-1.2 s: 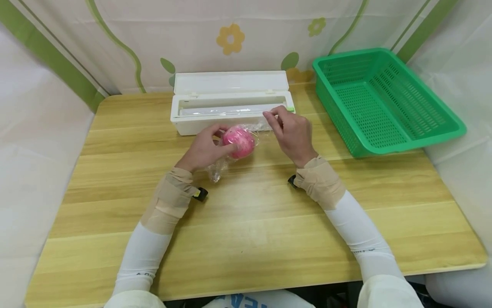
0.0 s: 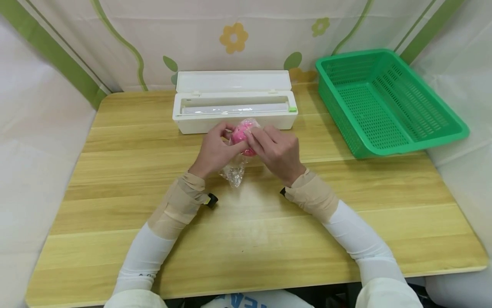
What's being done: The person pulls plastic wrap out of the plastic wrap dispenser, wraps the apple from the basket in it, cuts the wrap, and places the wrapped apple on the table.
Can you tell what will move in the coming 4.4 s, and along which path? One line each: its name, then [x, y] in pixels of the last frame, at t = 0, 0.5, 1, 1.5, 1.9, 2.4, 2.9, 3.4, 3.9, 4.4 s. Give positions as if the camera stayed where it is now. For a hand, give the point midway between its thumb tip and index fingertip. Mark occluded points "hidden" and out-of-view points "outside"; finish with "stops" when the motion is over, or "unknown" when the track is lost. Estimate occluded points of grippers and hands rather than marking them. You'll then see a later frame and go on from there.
pink apple: [245, 138] [246, 136] [244, 131] [232, 123] [224, 112] [244, 123] [242, 134] [231, 122] [246, 134] [242, 131]
clear plastic wrap sheet: [241, 149] [241, 147] [239, 142] [231, 134] [224, 123] [246, 132] [247, 141] [241, 122] [254, 131] [251, 129]
left hand: [245, 137] [246, 136] [239, 127] [229, 121] [217, 109] [241, 123] [245, 132] [229, 116] [241, 127] [239, 126]
right hand: [251, 134] [250, 134] [244, 132] [234, 142] [231, 143] [250, 117] [247, 132] [270, 105] [283, 105] [285, 106]

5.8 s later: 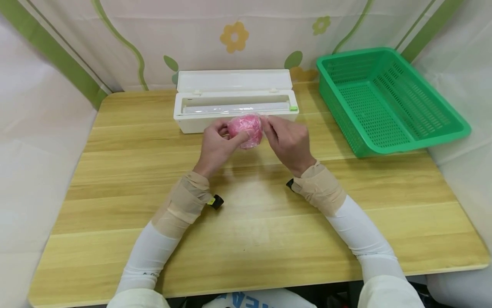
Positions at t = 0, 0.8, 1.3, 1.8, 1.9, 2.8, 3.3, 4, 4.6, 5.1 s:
pink apple: [245, 132] [248, 132] [249, 129] [250, 120] [252, 121] [263, 130] [256, 133] [252, 140] [242, 138] [250, 130]
clear plastic wrap sheet: [247, 131] [249, 132] [250, 129] [252, 120] [254, 121] [263, 130] [256, 133] [252, 140] [242, 139] [250, 130]
left hand: [245, 129] [250, 129] [249, 128] [244, 122] [246, 122] [255, 135] [254, 128] [246, 132] [226, 118] [248, 130]
right hand: [265, 122] [261, 125] [260, 122] [272, 109] [277, 97] [251, 129] [246, 131] [250, 125] [244, 125] [244, 130]

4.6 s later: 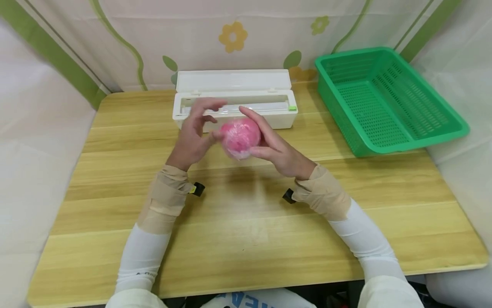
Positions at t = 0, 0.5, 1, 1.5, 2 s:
pink apple: [241, 138] [249, 130] [246, 140] [251, 144] [249, 147]
clear plastic wrap sheet: [241, 139] [249, 130] [246, 140] [251, 144] [249, 147]
left hand: [225, 118] [247, 130] [245, 139] [247, 144] [246, 149]
right hand: [243, 124] [243, 130] [240, 142] [246, 146] [248, 147]

